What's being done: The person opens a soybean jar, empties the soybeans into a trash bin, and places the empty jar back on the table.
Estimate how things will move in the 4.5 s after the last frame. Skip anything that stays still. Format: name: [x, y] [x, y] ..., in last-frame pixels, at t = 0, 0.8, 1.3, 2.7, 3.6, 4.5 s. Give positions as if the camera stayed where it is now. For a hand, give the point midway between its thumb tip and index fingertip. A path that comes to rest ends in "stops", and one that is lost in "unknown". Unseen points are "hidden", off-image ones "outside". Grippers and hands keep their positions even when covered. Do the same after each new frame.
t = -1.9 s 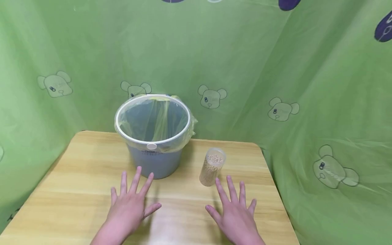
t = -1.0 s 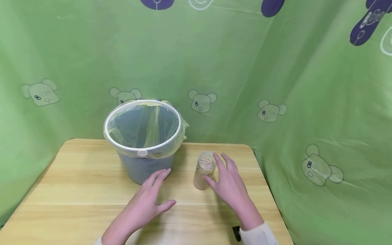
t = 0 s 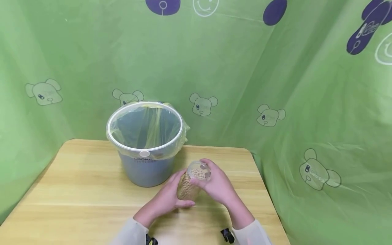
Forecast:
clear plastic soybean jar: [190, 184] [187, 183] [187, 187] [188, 190] stops
clear round jar lid: [199, 171] [194, 175] [195, 179] [196, 182] stops
left hand: [201, 184] [198, 183] [197, 187] [197, 190] stops
right hand: [206, 168] [200, 169] [198, 175] [202, 172] [199, 183] [200, 178]

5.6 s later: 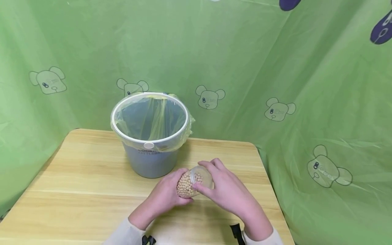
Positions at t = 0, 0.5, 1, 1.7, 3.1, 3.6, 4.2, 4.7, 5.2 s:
clear plastic soybean jar: [190, 184] [190, 184] [189, 184] [186, 179] [180, 178] [172, 178] [149, 172] [120, 157] [100, 137]
clear round jar lid: [201, 178] [201, 179] [202, 180] [212, 172] [211, 193] stops
left hand: [200, 184] [200, 185] [200, 185] [196, 181] [191, 179] [183, 180] [161, 175] [134, 159] [112, 141]
right hand: [206, 173] [205, 175] [205, 174] [221, 170] [223, 191] [222, 193] [212, 148] [196, 123] [191, 122]

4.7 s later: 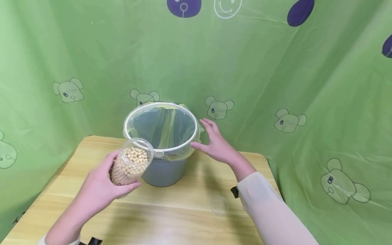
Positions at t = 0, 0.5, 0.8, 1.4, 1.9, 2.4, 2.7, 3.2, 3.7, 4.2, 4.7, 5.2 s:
clear plastic soybean jar: [131, 163] [113, 143] [115, 139] [121, 139] [119, 142] [114, 144] [112, 142] [110, 140] [108, 140] [106, 139] stops
left hand: [144, 165] [125, 147] [127, 140] [130, 140] [121, 149] [121, 145] [118, 144] [114, 143] [109, 142] [109, 141] [105, 138] [105, 136]

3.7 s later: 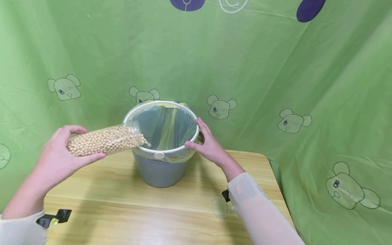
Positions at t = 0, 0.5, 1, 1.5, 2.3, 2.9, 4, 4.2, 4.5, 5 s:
clear plastic soybean jar: [105, 140] [103, 139] [102, 137] [102, 136] [100, 134] [101, 132] [104, 127] [105, 127] [105, 123] [108, 119]
left hand: [107, 143] [107, 142] [103, 138] [102, 137] [98, 132] [97, 126] [98, 117] [100, 116] [101, 113] [106, 109]

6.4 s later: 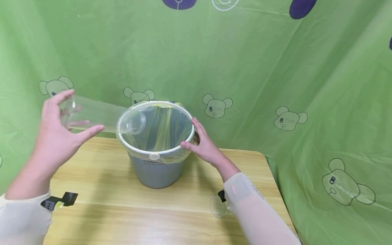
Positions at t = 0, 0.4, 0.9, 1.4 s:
clear plastic soybean jar: [103, 116] [105, 120] [91, 135] [114, 177]
left hand: [99, 110] [95, 118] [105, 150] [130, 177]

